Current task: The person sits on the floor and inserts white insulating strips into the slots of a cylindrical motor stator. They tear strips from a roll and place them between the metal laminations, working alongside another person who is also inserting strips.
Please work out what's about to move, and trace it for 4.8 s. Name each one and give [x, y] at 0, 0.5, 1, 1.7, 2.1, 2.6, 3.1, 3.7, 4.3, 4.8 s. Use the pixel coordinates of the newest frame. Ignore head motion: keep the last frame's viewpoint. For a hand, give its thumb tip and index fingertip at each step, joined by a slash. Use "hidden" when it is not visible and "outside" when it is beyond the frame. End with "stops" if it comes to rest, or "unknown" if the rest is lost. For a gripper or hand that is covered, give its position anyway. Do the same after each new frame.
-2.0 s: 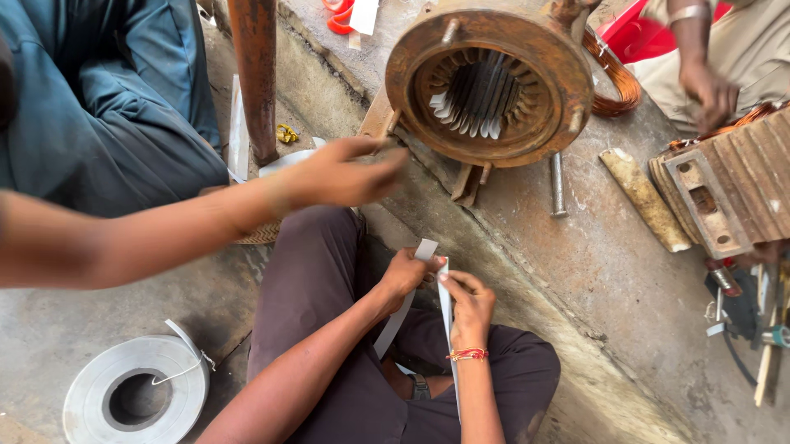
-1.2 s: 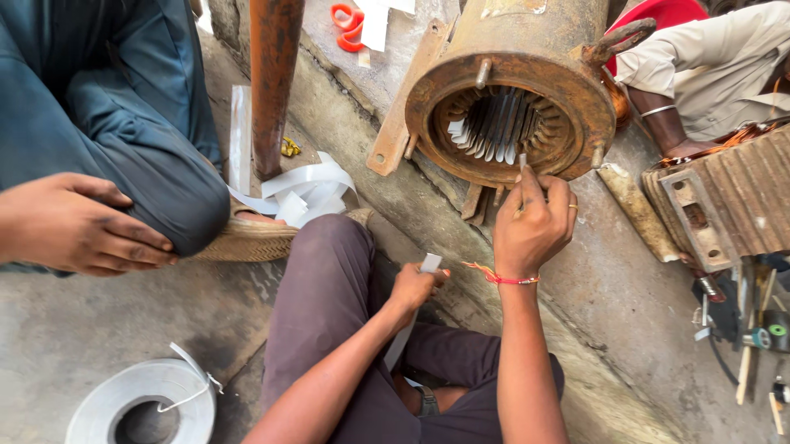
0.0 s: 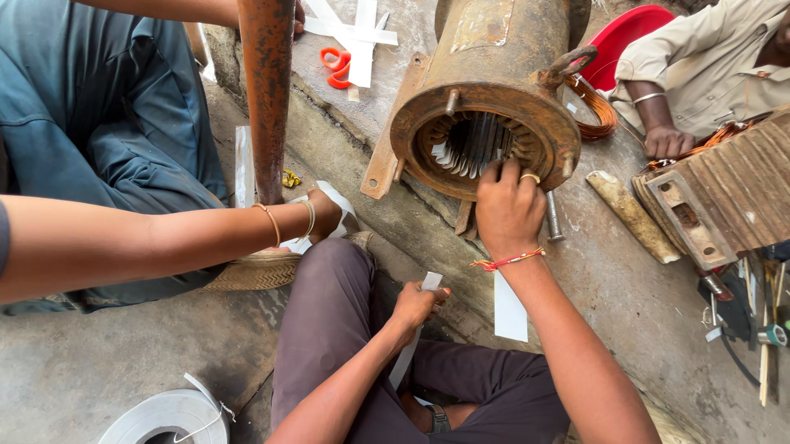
white insulating strip: [507, 286] [486, 286] [483, 296] [487, 295] [480, 257] [488, 254] [481, 248] [483, 249] [491, 232] [498, 221]
white insulating strip: [411, 342] [409, 344] [406, 349] [405, 347] [406, 344] [469, 225] [477, 191] [427, 236] [426, 236] [463, 223]
left hand: [447, 290]/[443, 297] [444, 292]/[440, 298] [445, 293]/[440, 300] [444, 294]/[439, 299] [446, 288]/[441, 295] [491, 225]/[483, 218] [494, 195]/[485, 191] [494, 188]/[492, 184] [486, 218]/[482, 213] [484, 225]/[477, 214]
right hand: [499, 180]/[501, 170] [489, 194]/[496, 179] [486, 209]/[502, 164] [483, 198]/[495, 167] [495, 202]/[516, 171] [518, 205]/[518, 214] [513, 190]/[522, 191] [507, 195]/[515, 169] [501, 221]/[509, 195] [498, 228]/[511, 200]

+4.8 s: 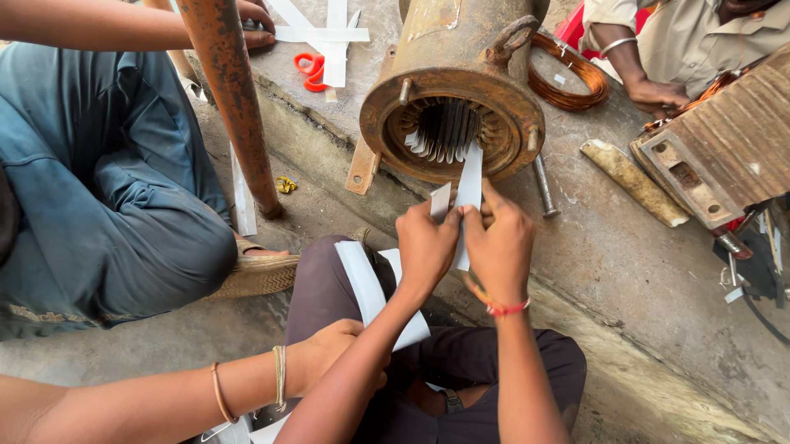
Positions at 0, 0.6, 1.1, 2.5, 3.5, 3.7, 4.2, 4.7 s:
white insulating strip: [469, 200] [472, 187] [471, 178] [465, 175] [470, 164] [471, 161] [470, 167] [470, 167]
white insulating strip: [438, 207] [441, 187] [438, 191] [365, 280] [301, 272] [299, 274] stops
left hand: [458, 206]/[452, 196] [462, 193]/[458, 188] [461, 196]/[449, 202] [377, 242]/[361, 246] [360, 252]/[355, 245] stops
right hand: [470, 206]/[479, 177] [474, 196]/[478, 175] [472, 203]/[478, 178] [465, 191]/[467, 199] [477, 171]/[476, 177] [476, 167]/[482, 174] [482, 186]/[490, 196] [472, 199]/[479, 211]

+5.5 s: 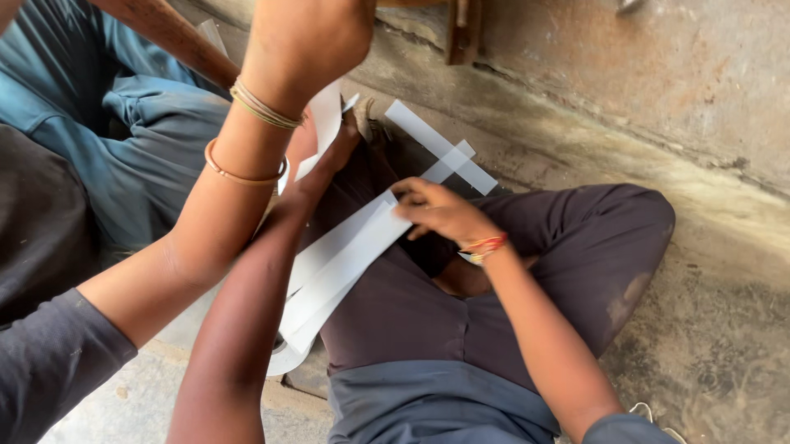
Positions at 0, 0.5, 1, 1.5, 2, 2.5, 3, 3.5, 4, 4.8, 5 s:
white insulating strip: [286, 173] [271, 166] [270, 163] [458, 117] [436, 124] [411, 137] [413, 127] [420, 110] [423, 107] [411, 112] [378, 95]
bunch of white insulating strips: [339, 265] [440, 167] [438, 163] [455, 151] stops
left hand: [342, 18]/[341, 19] [332, 105]/[324, 104] [365, 117]/[364, 104] [452, 83]/[460, 73] [424, 112]/[413, 99] [322, 28]/outside outside [409, 92]/[396, 86] [412, 102]/[405, 97] [398, 82]/[389, 81] [397, 83]/[388, 80]
right hand: [399, 210]/[392, 196] [487, 157]/[492, 149] [472, 156]/[496, 139] [443, 148]/[467, 104] [432, 146]/[463, 105] [425, 169]/[438, 128] [421, 157]/[433, 125] [439, 145]/[446, 122] [442, 150]/[447, 125] [431, 145]/[433, 132] [436, 148]/[437, 137]

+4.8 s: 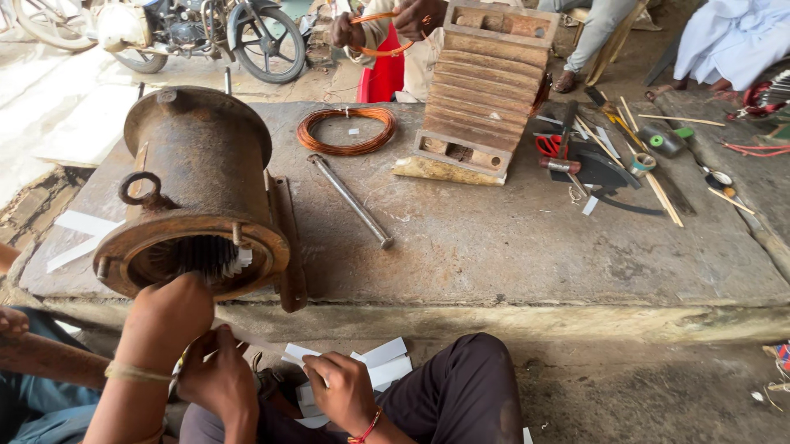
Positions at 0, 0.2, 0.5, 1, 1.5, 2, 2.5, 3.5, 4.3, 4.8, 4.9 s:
white insulating strip: [291, 354] [265, 353] [269, 365] [299, 368] [325, 370] [313, 369] [321, 368] [321, 372] [318, 372] [378, 414] [383, 401]
left hand: [279, 340]/[277, 343] [279, 341]/[277, 342] [292, 332]/[289, 331] [326, 294]/[323, 292] [226, 315]/[222, 310] [213, 319]/[197, 321] [282, 307]/[281, 298] [281, 310]/[281, 303] [281, 309]/[279, 301] [372, 357]/[370, 348] [382, 363]/[377, 356]
right hand: [307, 369]/[305, 359] [311, 369]/[309, 362] [326, 385]/[322, 379] [364, 412]/[363, 404] [406, 401]/[409, 391] [390, 402]/[394, 394] [391, 398]/[393, 392] [388, 400]/[393, 395] [385, 400]/[390, 396] [393, 381]/[390, 373] [392, 378]/[389, 369]

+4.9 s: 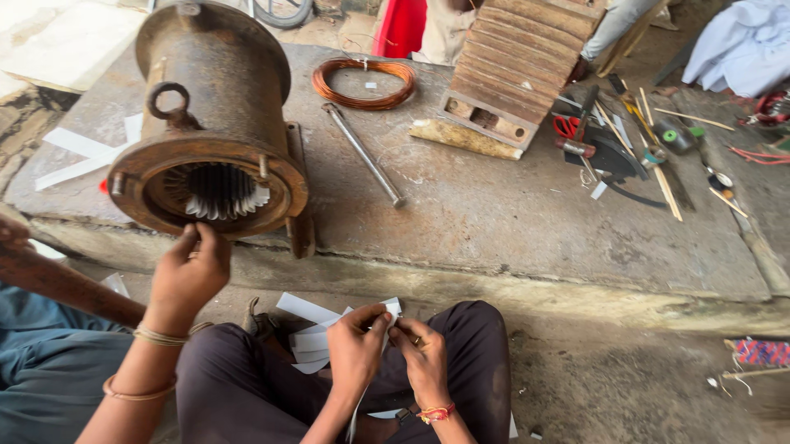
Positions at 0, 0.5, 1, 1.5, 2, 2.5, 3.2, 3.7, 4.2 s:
white insulating strip: [381, 352] [376, 357] [380, 363] [386, 360] [401, 394] [359, 320] [377, 362] [355, 353] [344, 334]
left hand: [383, 315]/[379, 310] [367, 309]/[371, 303] [362, 307]/[359, 301] [356, 309]/[354, 307] [355, 315]/[353, 309] [353, 321]/[354, 314] [334, 324]/[331, 317] [297, 322]/[295, 315] [303, 326]/[301, 318]
right hand: [392, 331]/[389, 323] [376, 315]/[371, 311] [371, 313]/[367, 311] [365, 321]/[363, 317] [360, 325]/[362, 318] [359, 325]/[358, 322] [360, 351]/[361, 343] [372, 368]/[371, 355] [355, 346]/[362, 326]

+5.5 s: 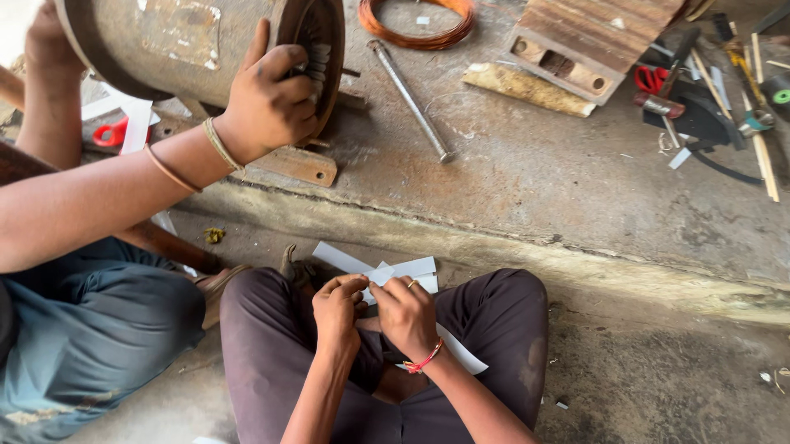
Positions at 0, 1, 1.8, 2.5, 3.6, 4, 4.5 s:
white insulating strip: [444, 338] [420, 295] [374, 195] [359, 164] [398, 140] [397, 140] [400, 145]
left hand: [362, 279]/[362, 278] [378, 226]/[370, 229] [391, 206]/[391, 194] [396, 223]/[400, 207] [398, 230]/[395, 221] [402, 225]/[402, 207] [399, 233]/[397, 220]
right hand: [379, 293]/[373, 284] [401, 275]/[401, 269] [362, 182]/[360, 177] [311, 128]/[311, 121] [326, 117]/[321, 109] [322, 120]/[318, 112] [328, 126]/[320, 107]

